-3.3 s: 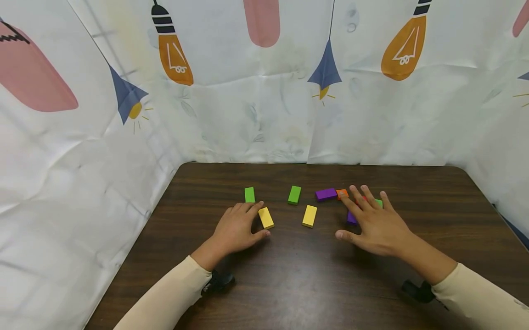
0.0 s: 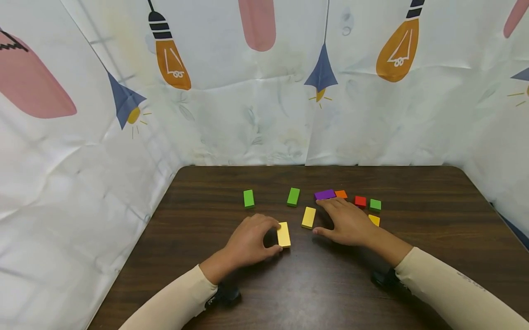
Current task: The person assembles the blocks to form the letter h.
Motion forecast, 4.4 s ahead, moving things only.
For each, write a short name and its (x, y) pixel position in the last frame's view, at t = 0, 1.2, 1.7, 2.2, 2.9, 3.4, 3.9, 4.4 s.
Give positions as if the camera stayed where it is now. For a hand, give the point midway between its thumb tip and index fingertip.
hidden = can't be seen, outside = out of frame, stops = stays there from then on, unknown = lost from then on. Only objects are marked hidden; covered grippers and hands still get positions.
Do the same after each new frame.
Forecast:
pale yellow rectangular block: (283, 235) (296, 259) (296, 263) (295, 264) (296, 266) (296, 268) stops
pale yellow rectangular block: (308, 217) (308, 217) (308, 217) (308, 217) (308, 217) (306, 218) (301, 227) (298, 236)
left hand: (272, 241) (285, 265) (285, 270) (285, 270) (285, 273) stops

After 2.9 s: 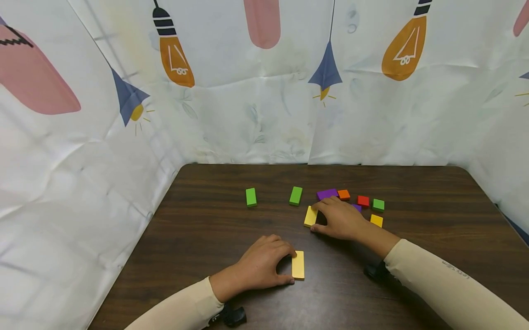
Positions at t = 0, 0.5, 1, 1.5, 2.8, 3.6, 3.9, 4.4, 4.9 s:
pale yellow rectangular block: (311, 216) (309, 218) (304, 226) (300, 235) (297, 243) stops
right hand: (305, 221) (304, 221) (298, 230) (294, 239) (292, 248) (293, 244) (296, 227) (294, 206) (290, 198)

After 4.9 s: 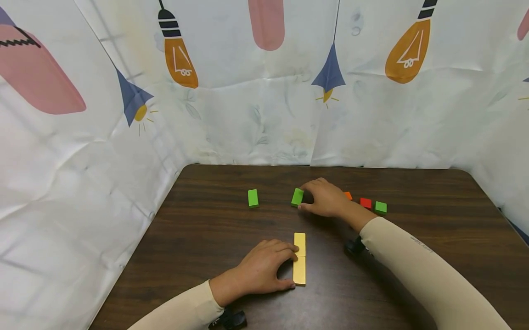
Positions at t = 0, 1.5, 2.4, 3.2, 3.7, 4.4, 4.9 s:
green rectangular block: (298, 197) (297, 208) (299, 219) (299, 221) stops
right hand: (293, 199) (290, 210) (293, 222) (293, 224) (293, 226) (291, 220) (282, 205)

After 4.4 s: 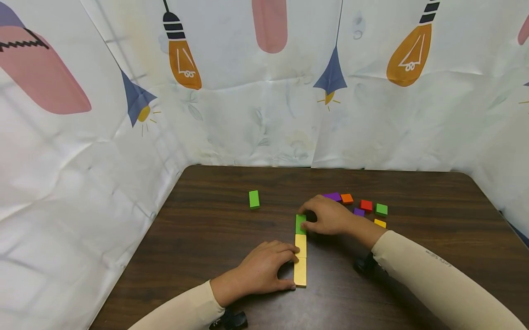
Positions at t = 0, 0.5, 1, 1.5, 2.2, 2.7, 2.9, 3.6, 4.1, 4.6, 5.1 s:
green rectangular block: (254, 200) (254, 200) (254, 200) (254, 200) (254, 200) (254, 199) (253, 200) (266, 193) (280, 193) (290, 195) (298, 198)
right hand: (292, 221) (283, 206) (271, 199) (260, 196) (248, 197) (245, 201) (245, 201) (257, 194) (273, 194) (283, 198) (291, 200)

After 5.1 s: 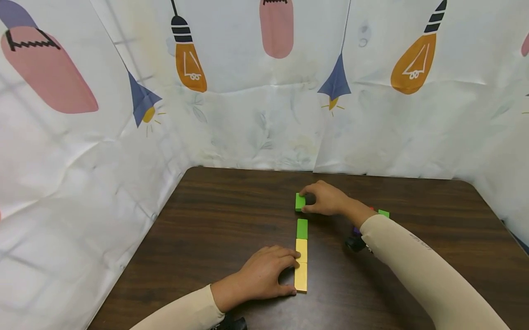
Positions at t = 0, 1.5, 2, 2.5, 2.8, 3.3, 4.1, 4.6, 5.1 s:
pale yellow rectangular block: (301, 277) (301, 277) (301, 277) (301, 277) (301, 273) (299, 266) stops
right hand: (293, 204) (296, 213) (296, 213) (296, 212) (295, 211) (294, 206) (308, 202) (327, 206) (345, 214)

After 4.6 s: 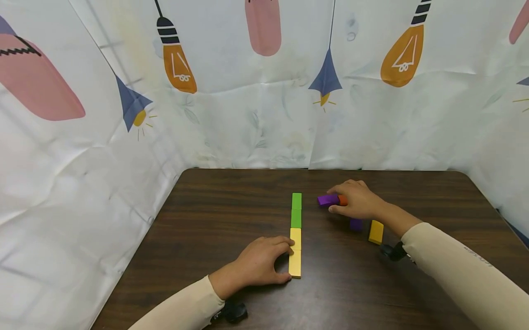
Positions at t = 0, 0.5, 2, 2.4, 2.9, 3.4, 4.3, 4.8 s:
golden yellow rectangular block: (376, 232) (376, 232) (376, 231) (374, 232) (364, 241) (357, 250) (344, 263) (343, 266)
right hand: (322, 203) (339, 210) (371, 237) (370, 238) (361, 247) (352, 257) (340, 269) (337, 272)

